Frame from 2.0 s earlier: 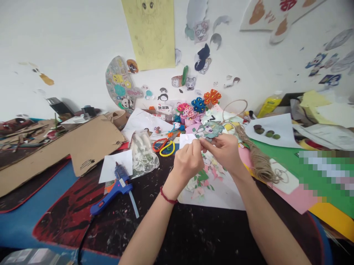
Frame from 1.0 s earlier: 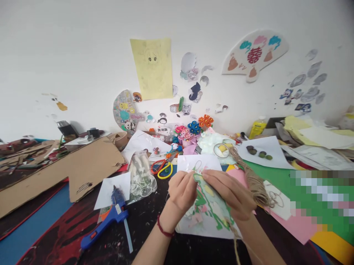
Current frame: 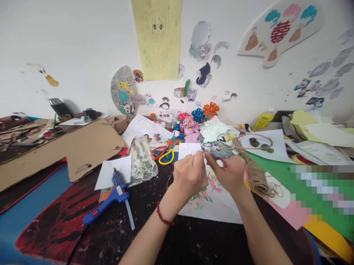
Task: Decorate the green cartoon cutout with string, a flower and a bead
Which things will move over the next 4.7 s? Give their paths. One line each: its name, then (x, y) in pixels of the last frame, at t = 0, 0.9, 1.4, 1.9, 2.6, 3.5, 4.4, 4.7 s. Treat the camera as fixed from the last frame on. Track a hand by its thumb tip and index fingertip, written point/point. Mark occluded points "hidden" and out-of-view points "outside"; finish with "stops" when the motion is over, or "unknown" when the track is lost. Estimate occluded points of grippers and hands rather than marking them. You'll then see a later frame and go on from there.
left hand: (202, 159)/(205, 159) (202, 160)/(204, 169) (201, 162)/(206, 161) (201, 162)/(206, 166) (202, 160)/(205, 167) (204, 154)/(204, 157) (200, 153)/(203, 157) (201, 153)/(202, 159)
right hand: (208, 153)/(210, 163) (211, 155)/(214, 166) (210, 156)/(213, 167) (209, 155)/(213, 166) (210, 155)/(216, 168) (210, 154)/(214, 165) (206, 155)/(208, 160) (204, 155)/(209, 164)

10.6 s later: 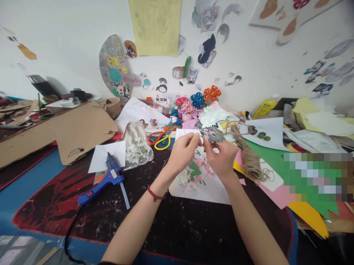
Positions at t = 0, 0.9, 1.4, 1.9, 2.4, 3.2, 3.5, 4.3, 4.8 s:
green cartoon cutout with twine loop: (212, 134) (211, 139) (219, 133) (214, 136) (215, 133) (217, 128) stops
thin white string: (165, 163) (165, 163) (165, 163) (165, 163) (201, 144) (205, 138) (200, 137) (198, 134) (202, 138)
left hand: (201, 134)/(200, 147) (200, 146)/(195, 156) (204, 139)/(201, 147) (201, 140)/(199, 150) (201, 134)/(203, 144) (203, 146)/(206, 144) (200, 139)/(194, 146) (190, 134)/(185, 126) (196, 143)/(199, 145)
right hand: (206, 139)/(206, 149) (204, 144)/(209, 157) (207, 140)/(209, 151) (203, 141)/(205, 153) (204, 140)/(206, 152) (207, 137)/(217, 150) (204, 138)/(207, 149) stops

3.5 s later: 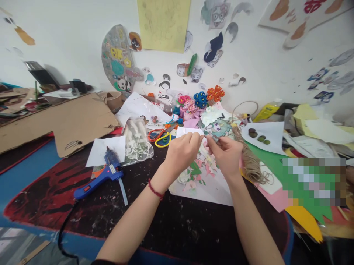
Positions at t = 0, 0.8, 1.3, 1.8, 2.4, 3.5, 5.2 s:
green cartoon cutout with twine loop: (218, 128) (219, 127) (219, 127) (221, 127) (223, 127) (209, 167) (215, 171)
thin white string: (204, 136) (201, 133) (206, 137) (165, 161) (207, 136) (172, 161) (184, 162)
left hand: (203, 138)/(197, 145) (194, 132)/(189, 123) (200, 142)/(202, 144) (204, 141)/(204, 149) (204, 139)/(204, 146) (217, 143)/(225, 147) (212, 149)/(202, 158)
right hand: (208, 138)/(210, 148) (209, 136)/(211, 146) (208, 137)/(212, 148) (209, 137)/(211, 146) (210, 138)/(212, 147) (218, 157)/(213, 152) (221, 162)/(215, 158)

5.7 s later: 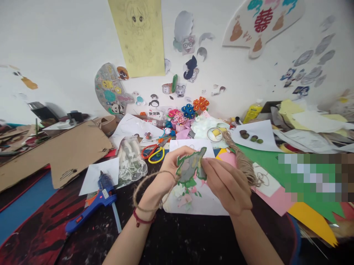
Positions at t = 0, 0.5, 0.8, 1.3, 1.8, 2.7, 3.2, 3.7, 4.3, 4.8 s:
green cartoon cutout with twine loop: (190, 167) (193, 159) (193, 142) (192, 140) (191, 138) (188, 160) (197, 143) (204, 143) (202, 150) (201, 150)
thin white string: (177, 166) (185, 156) (190, 151) (175, 169) (193, 153) (212, 183) (209, 167) (195, 160) (190, 155) (153, 181)
right hand: (205, 170)/(200, 168) (206, 169)/(202, 162) (205, 154)/(198, 154) (197, 154)/(199, 156) (192, 153)/(195, 151) (188, 164)/(199, 169) (194, 149)/(203, 151) (191, 152)/(204, 158) (194, 152)/(205, 162) (194, 152)/(202, 163)

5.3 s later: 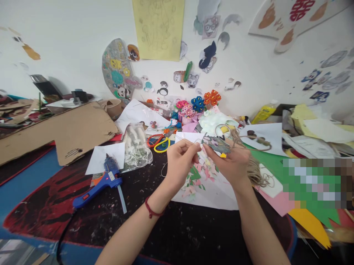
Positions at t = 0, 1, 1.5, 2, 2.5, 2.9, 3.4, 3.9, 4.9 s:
green cartoon cutout with twine loop: (217, 144) (225, 144) (221, 148) (218, 148) (218, 146) (219, 143) (218, 157) (221, 157) hidden
thin white string: (164, 169) (164, 168) (163, 169) (164, 169) (165, 169) (164, 169) (166, 169) (168, 169) (184, 170)
left hand: (201, 143)/(199, 153) (202, 149)/(202, 147) (202, 149)/(201, 157) (201, 150)/(202, 156) (201, 148)/(201, 156) (200, 144)/(199, 150) (206, 150)/(207, 154) (206, 152)/(209, 152) (193, 150)/(197, 153)
right hand: (207, 145)/(210, 152) (206, 143)/(211, 141) (206, 146)/(207, 148) (206, 145)/(207, 146) (206, 143)/(209, 149) (205, 147)/(205, 148) (212, 153)/(209, 146) (215, 155)/(213, 148) unknown

